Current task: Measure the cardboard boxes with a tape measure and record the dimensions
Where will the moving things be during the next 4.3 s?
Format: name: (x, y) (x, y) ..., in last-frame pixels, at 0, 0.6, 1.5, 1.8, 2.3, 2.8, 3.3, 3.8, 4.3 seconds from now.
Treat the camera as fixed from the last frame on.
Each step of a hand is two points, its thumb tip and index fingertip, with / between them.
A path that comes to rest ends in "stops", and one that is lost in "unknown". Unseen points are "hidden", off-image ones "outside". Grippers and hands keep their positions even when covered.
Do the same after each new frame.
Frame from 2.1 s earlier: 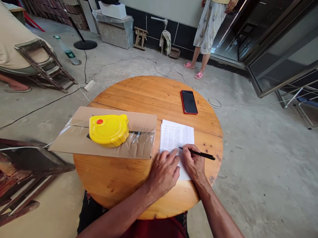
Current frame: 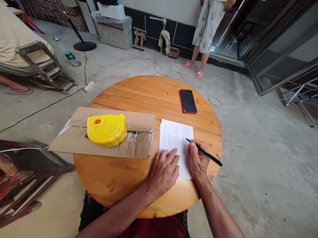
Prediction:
black pen: (204, 152) (218, 192) (183, 163) stops
yellow tape measure: (107, 130) (107, 130) (107, 130) (107, 130) (107, 130) (102, 130) (173, 155) (174, 159) (175, 144)
cardboard box: (106, 134) (106, 134) (106, 134) (106, 134) (106, 134) (106, 134) (122, 146) (126, 148) (112, 156)
left hand: (177, 166)/(180, 158) (176, 176)/(179, 165) (172, 191)/(174, 175) (176, 189)/(178, 171) (158, 200)/(161, 193) (54, 168)/(61, 152) (59, 155)/(78, 135) (87, 178)/(88, 158) (64, 172)/(55, 147)
right hand: (193, 143)/(191, 143) (200, 161)/(198, 151) (188, 179)/(187, 169) (190, 179)/(190, 167) (187, 181)/(187, 169) (98, 145)/(103, 113) (187, 155)/(182, 141) (182, 162)/(180, 148) (185, 145)/(176, 135)

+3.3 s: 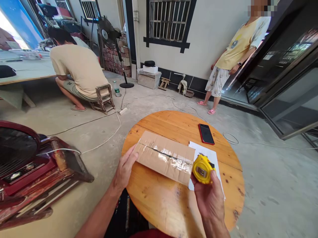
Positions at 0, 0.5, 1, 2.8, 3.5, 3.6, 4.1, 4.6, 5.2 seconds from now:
yellow tape measure: (202, 169) (202, 175) (204, 160) outside (256, 203) (250, 185) (223, 152) (222, 155) (223, 172)
cardboard box: (164, 157) (163, 161) (162, 161) (166, 154) (166, 154) (166, 154) (166, 154) (166, 154) (166, 145)
left hand: (137, 152)/(139, 144) (138, 176)/(134, 163) (141, 163)/(132, 148) (140, 182)/(134, 182) (143, 172)/(145, 164) (146, 169)/(150, 160) (148, 157)/(152, 153) (151, 160)/(155, 155) (155, 153)/(157, 151)
right hand: (214, 168)/(209, 160) (209, 176)/(206, 167) (213, 160)/(205, 154) outside (254, 201)/(232, 184) (246, 177)/(231, 170) (214, 148)/(204, 149) (218, 155)/(206, 155) (223, 164)/(207, 161)

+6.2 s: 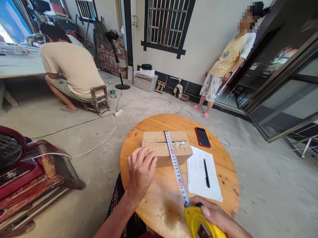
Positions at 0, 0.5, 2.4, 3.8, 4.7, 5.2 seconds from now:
yellow tape measure: (203, 225) (201, 226) (198, 213) (194, 233) (193, 233) (196, 236)
left hand: (153, 158)/(156, 154) (153, 158)/(156, 154) (152, 167)/(151, 154) (154, 166)/(152, 154) (152, 160)/(150, 149) (143, 154)/(143, 146)
right hand: (200, 206)/(187, 210) (198, 208)/(184, 210) (196, 204)/(187, 205) (191, 209)/(179, 212) (192, 211)/(178, 208) (197, 229)/(178, 211)

